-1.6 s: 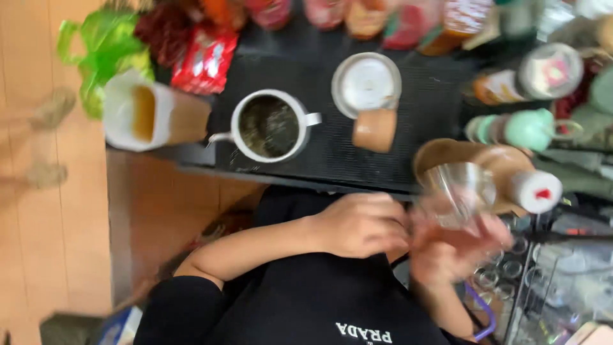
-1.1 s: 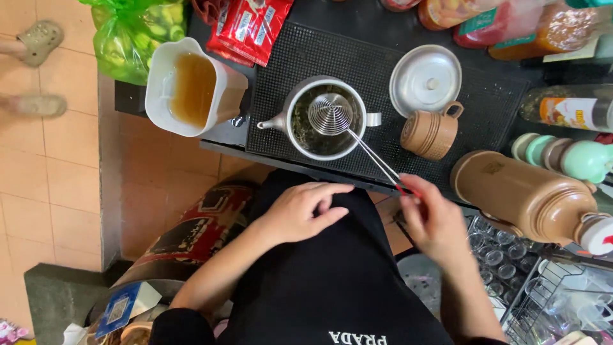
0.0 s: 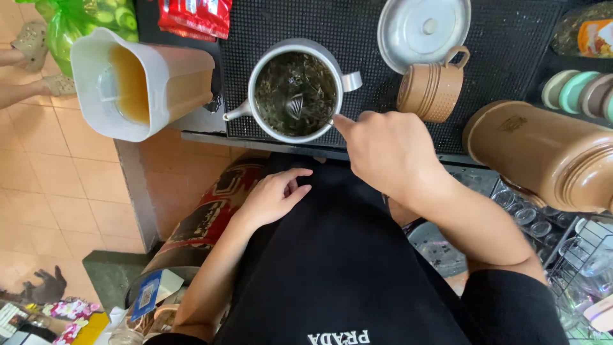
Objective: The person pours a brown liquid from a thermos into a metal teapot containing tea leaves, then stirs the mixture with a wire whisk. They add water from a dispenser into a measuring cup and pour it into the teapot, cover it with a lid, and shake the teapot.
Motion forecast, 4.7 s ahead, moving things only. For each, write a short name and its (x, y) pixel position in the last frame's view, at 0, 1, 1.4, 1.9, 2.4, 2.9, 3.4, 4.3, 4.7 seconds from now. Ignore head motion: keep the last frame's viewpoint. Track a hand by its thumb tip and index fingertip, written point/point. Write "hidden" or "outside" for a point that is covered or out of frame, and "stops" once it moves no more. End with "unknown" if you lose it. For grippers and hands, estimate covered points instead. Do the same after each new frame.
wire whisk with red handle: (311, 111) (283, 108) (309, 93) (282, 91) (288, 127) (299, 120) (296, 118) (296, 138) (281, 143)
left hand: (308, 190)/(310, 174) (306, 187)/(309, 172) (305, 184)/(307, 169) (300, 183)/(304, 170) (297, 184)/(303, 169) (292, 207)/(312, 204) (305, 218)/(322, 211) (314, 225)/(328, 216) (310, 217)/(321, 209)
right hand: (357, 140)/(334, 115) (314, 125)/(309, 111) (336, 121)/(341, 121) (313, 123)/(316, 121) (321, 139)/(320, 134) (333, 145)/(330, 140) (324, 146)/(323, 139) (330, 156)/(325, 150) (316, 154)/(310, 148)

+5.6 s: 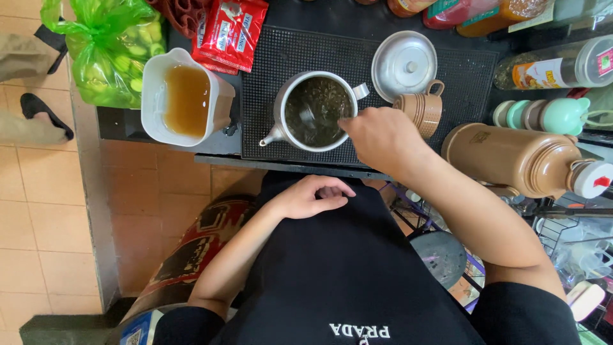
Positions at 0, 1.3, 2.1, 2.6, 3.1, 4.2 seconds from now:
wire whisk with red handle: (326, 121) (318, 122) (315, 126) (333, 139) (344, 129) (339, 118)
left hand: (344, 203)/(352, 197) (360, 212)/(367, 206) (361, 215)/(367, 208) (359, 212)/(365, 204) (356, 208)/(361, 200) (353, 210)/(360, 202)
right hand: (360, 134)/(349, 126) (354, 142)/(340, 128) (348, 137)/(334, 127) (362, 145)/(355, 142) (370, 132)/(361, 131) (369, 121)/(359, 120)

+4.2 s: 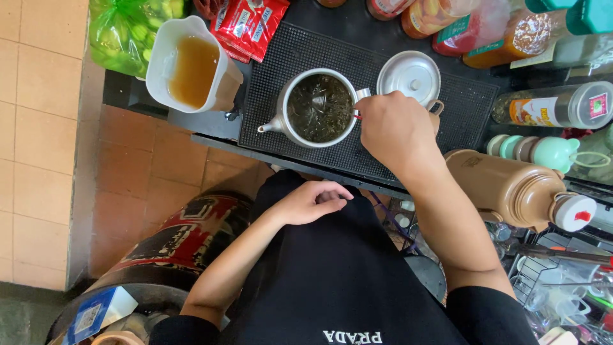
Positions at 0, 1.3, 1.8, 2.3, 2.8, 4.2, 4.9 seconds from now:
wire whisk with red handle: (340, 108) (342, 104) (344, 104) (344, 121) (347, 143) (331, 136) (333, 130)
right hand: (369, 115)/(359, 114) (371, 116)/(363, 111) (371, 115)/(363, 110) (374, 134)/(366, 129) (376, 183)/(379, 161) (348, 182)/(350, 167) (343, 136)/(338, 131)

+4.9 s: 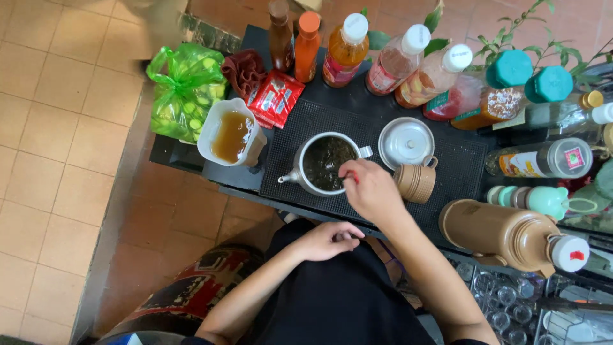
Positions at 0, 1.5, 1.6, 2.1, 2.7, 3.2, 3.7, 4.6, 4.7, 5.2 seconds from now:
wire whisk with red handle: (339, 172) (338, 198) (340, 199) (340, 194) (342, 191) (341, 188) (341, 193) (354, 194) (355, 193) (360, 195)
brown thermos with white stopper: (508, 237) (508, 237) (508, 237) (508, 237) (508, 237) (508, 237) (508, 237) (509, 231) (507, 230) (485, 226)
left hand: (354, 245)/(361, 238) (364, 225)/(374, 225) (362, 222)/(372, 224) (363, 218)/(370, 221) (360, 216)/(367, 219) (363, 223)/(367, 220) (361, 217)/(365, 225) (370, 218)/(373, 226) stops
right hand: (348, 177)/(343, 174) (365, 252)/(366, 237) (364, 250)/(365, 235) (365, 246)/(366, 229) (358, 245)/(373, 218) (363, 245)/(369, 216) (451, 264)/(493, 279) (464, 231)/(522, 253) (463, 232)/(521, 254) (443, 234)/(501, 246)

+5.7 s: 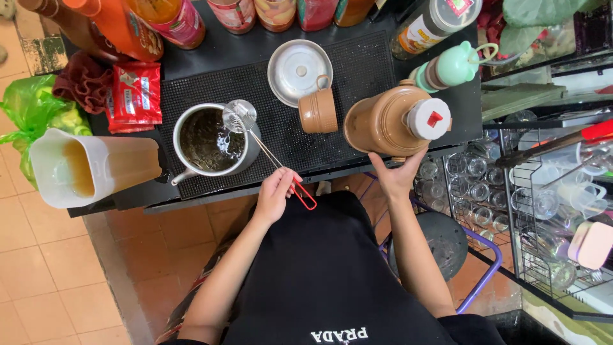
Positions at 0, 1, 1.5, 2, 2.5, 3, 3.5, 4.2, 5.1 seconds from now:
wire whisk with red handle: (267, 153) (402, 161) outside outside outside outside hidden hidden hidden
brown thermos with white stopper: (395, 122) (455, 103) (455, 103) hidden hidden hidden hidden hidden hidden
left hand: (290, 173)/(299, 183) (408, 201)/(403, 203) outside outside outside outside outside outside outside
right hand: (371, 156)/(425, 134) (385, 232)/(392, 203) (407, 325)/(404, 318) (314, 317)/(317, 312) outside outside outside outside outside

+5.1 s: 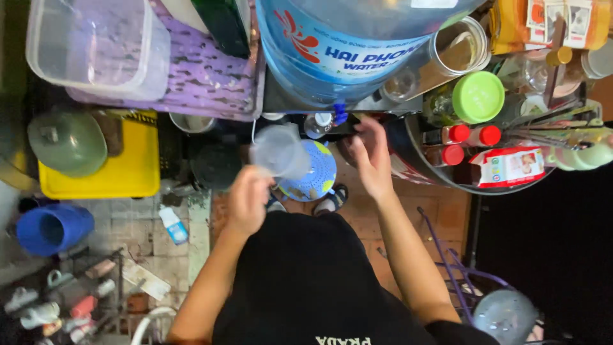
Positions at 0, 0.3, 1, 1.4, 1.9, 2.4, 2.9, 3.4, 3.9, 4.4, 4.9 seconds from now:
clear plastic measuring cup: (279, 153) (302, 147) (302, 141) (307, 146) (306, 160) (305, 158) (304, 156) (304, 160) (306, 155) (305, 162) (308, 147)
left hand: (259, 180)/(267, 180) (288, 158)/(288, 167) (286, 153)/(290, 165) (290, 153)/(294, 166) (290, 166)/(295, 178) (289, 164)/(293, 178) (287, 162)/(292, 176) (286, 165)/(292, 178) (287, 159)/(292, 172) (285, 166)/(290, 180) (289, 154)/(294, 167)
right hand: (355, 141)/(363, 120) (315, 131)/(315, 119) (308, 129)/(308, 126) (314, 127)/(313, 123) (310, 136)/(309, 135) (308, 136)/(308, 135) (310, 132)/(310, 131) (308, 136)/(308, 135) (312, 131)/(312, 128) (309, 140)/(309, 139) (312, 121)/(314, 121)

